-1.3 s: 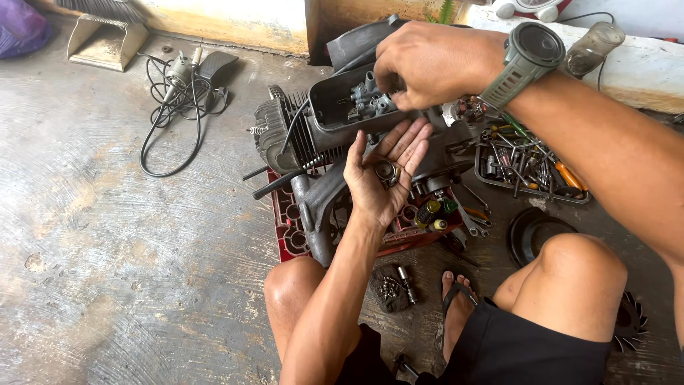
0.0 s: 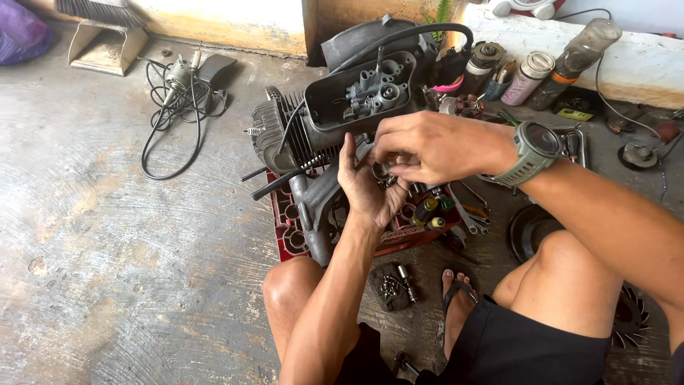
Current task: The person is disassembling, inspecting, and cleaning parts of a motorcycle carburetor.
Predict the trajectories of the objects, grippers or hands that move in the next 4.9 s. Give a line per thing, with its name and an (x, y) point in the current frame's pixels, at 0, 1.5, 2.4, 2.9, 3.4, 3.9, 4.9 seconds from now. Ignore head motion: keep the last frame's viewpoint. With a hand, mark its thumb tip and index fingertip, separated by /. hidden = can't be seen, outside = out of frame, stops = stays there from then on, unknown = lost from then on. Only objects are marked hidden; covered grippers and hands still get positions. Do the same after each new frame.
grey carburetor cover with white float: (388, 95) (388, 95) (390, 96) (389, 96) (388, 94) (392, 90) (406, 86)
left hand: (345, 140)/(391, 139) (348, 133)/(404, 120) (347, 134)/(399, 125) stops
right hand: (393, 171)/(382, 165) (422, 111)/(418, 99) (392, 104)/(385, 86) (393, 101)/(388, 87) (393, 97)/(387, 84) (395, 89)/(389, 75) (408, 76)/(401, 64)

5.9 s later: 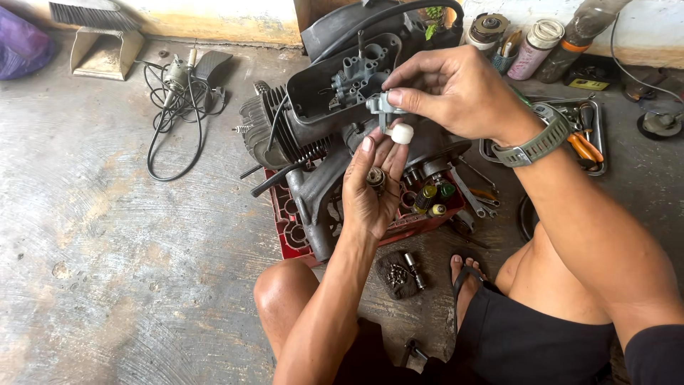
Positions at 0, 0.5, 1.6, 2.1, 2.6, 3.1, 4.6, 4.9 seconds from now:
grey carburetor cover with white float: (389, 110) (386, 120) (384, 124) (385, 124) (388, 126) (390, 128) stops
right hand: (391, 100)/(386, 90) (388, 110)/(383, 101) (396, 166)/(376, 100) (394, 166)/(380, 100) (395, 168)/(383, 102) (395, 166)/(385, 102) (400, 158)/(391, 104) (396, 164)/(390, 104)

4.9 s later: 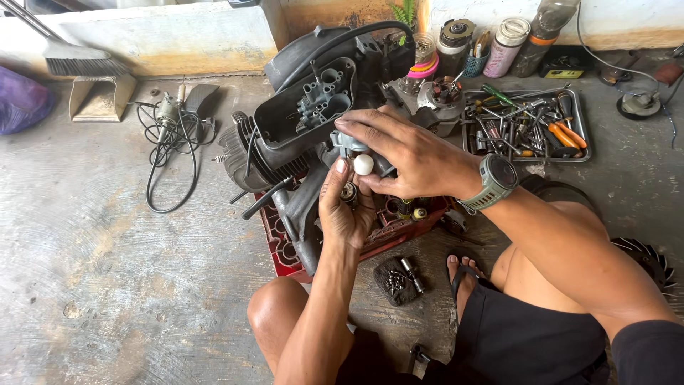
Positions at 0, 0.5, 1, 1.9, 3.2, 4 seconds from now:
grey carburetor cover with white float: (352, 145) (354, 147) (356, 164) stops
small round metal cap and filter parts: (348, 192) (350, 195) (352, 216) (351, 216) (344, 213) (346, 212)
left hand: (344, 163)/(348, 154) (347, 165)/(352, 152) (347, 187)/(351, 177) (346, 190)/(350, 181) (340, 187)/(347, 176) (344, 185)/(348, 172)
right hand: (357, 177)/(339, 124) (358, 175)/(340, 126) (367, 202)/(341, 145) (363, 201)/(338, 148) (358, 195)/(336, 148) (359, 196)/(334, 144)

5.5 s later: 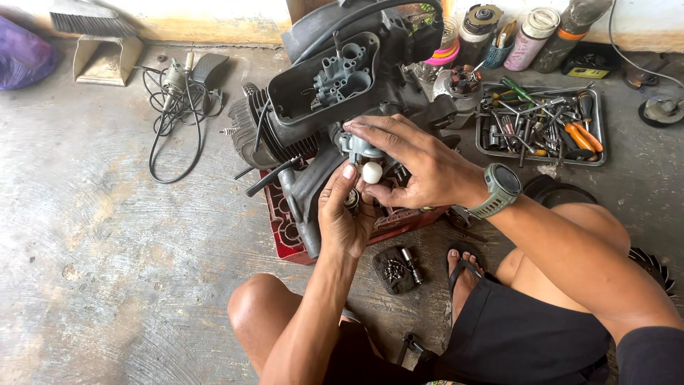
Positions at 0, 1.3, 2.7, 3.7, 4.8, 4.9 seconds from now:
grey carburetor cover with white float: (362, 151) (374, 152) (372, 146) (376, 136) (369, 134) (362, 137)
small round metal cap and filter parts: (351, 199) (357, 199) (337, 192) (338, 192) (345, 191) (351, 192)
left hand: (351, 170)/(356, 159) (360, 170)/(363, 161) (317, 159)/(344, 152) (318, 159)/(348, 153) (324, 160)/(352, 152) (334, 160)/(357, 154)
right hand: (367, 189)/(350, 128) (387, 151)/(362, 131) (390, 145)/(382, 117) (397, 132)/(398, 109) (391, 138)/(382, 119) (389, 138)/(378, 119)

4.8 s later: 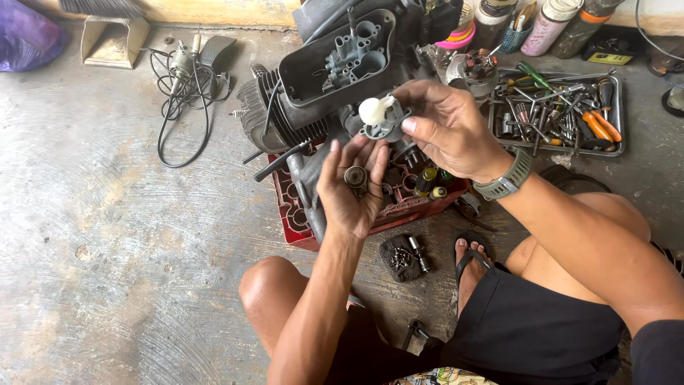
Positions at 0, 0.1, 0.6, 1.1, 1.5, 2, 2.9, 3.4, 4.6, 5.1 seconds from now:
grey carburetor cover with white float: (382, 118) (375, 121) (368, 133) (385, 145) (385, 143) (382, 147) (378, 150) (387, 157) (393, 167) (388, 162)
small round metal cap and filter parts: (355, 178) (360, 179) (363, 185) (372, 190) (370, 189) (367, 189) (361, 192) (368, 194) (379, 202) (376, 200)
long screwdriver with black and yellow handle: (438, 192) (438, 192) (438, 192) (438, 192) (438, 192) (438, 192) (438, 192) (438, 192) (457, 177) (501, 140)
left hand: (334, 145)/(363, 137) (344, 146)/(368, 139) (341, 141)/(382, 137) (356, 151)/(393, 152) (357, 151)/(391, 150) (354, 154)/(385, 143) (351, 159)/(380, 144) (362, 164)/(385, 153) (374, 171)/(393, 161) (364, 171)/(389, 157)
right hand: (404, 122)/(395, 102) (402, 122)/(392, 102) (393, 135)/(384, 114) (392, 148)/(374, 122) (394, 141)/(377, 121) (395, 142)/(376, 120) (404, 140)/(390, 125) (442, 159)/(434, 150) (451, 190)/(460, 170) (527, 119)/(534, 99)

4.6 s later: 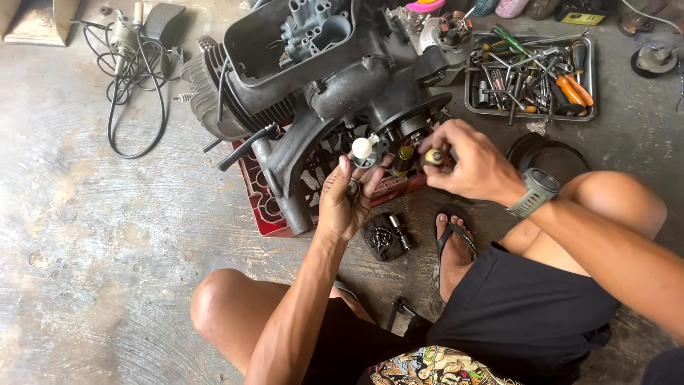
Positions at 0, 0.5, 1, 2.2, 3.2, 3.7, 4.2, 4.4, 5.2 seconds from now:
grey carburetor cover with white float: (366, 151) (359, 147) (340, 140) (339, 137) (345, 144) stops
small round metal cap and filter parts: (353, 189) (348, 189) (332, 185) (333, 183) (338, 189) stops
long screwdriver with black and yellow handle: (434, 158) (480, 119) (511, 42) (520, 43) (532, 80) (529, 80) (527, 89) (524, 83) (526, 81)
left hand: (344, 157)/(365, 143) (333, 159)/(361, 140) (309, 156)/(341, 131) (308, 152)/(344, 128) (312, 162)/(348, 130) (314, 163)/(346, 131) (320, 164)/(348, 128) (316, 162)/(349, 128) (318, 165)/(339, 130)
right hand: (428, 171)/(436, 150) (508, 94)/(516, 71) outside (425, 109)/(440, 67) (397, 122)/(424, 109) (397, 123)/(424, 110) (391, 122)/(420, 112) (391, 122)/(417, 111) (393, 127)/(405, 116)

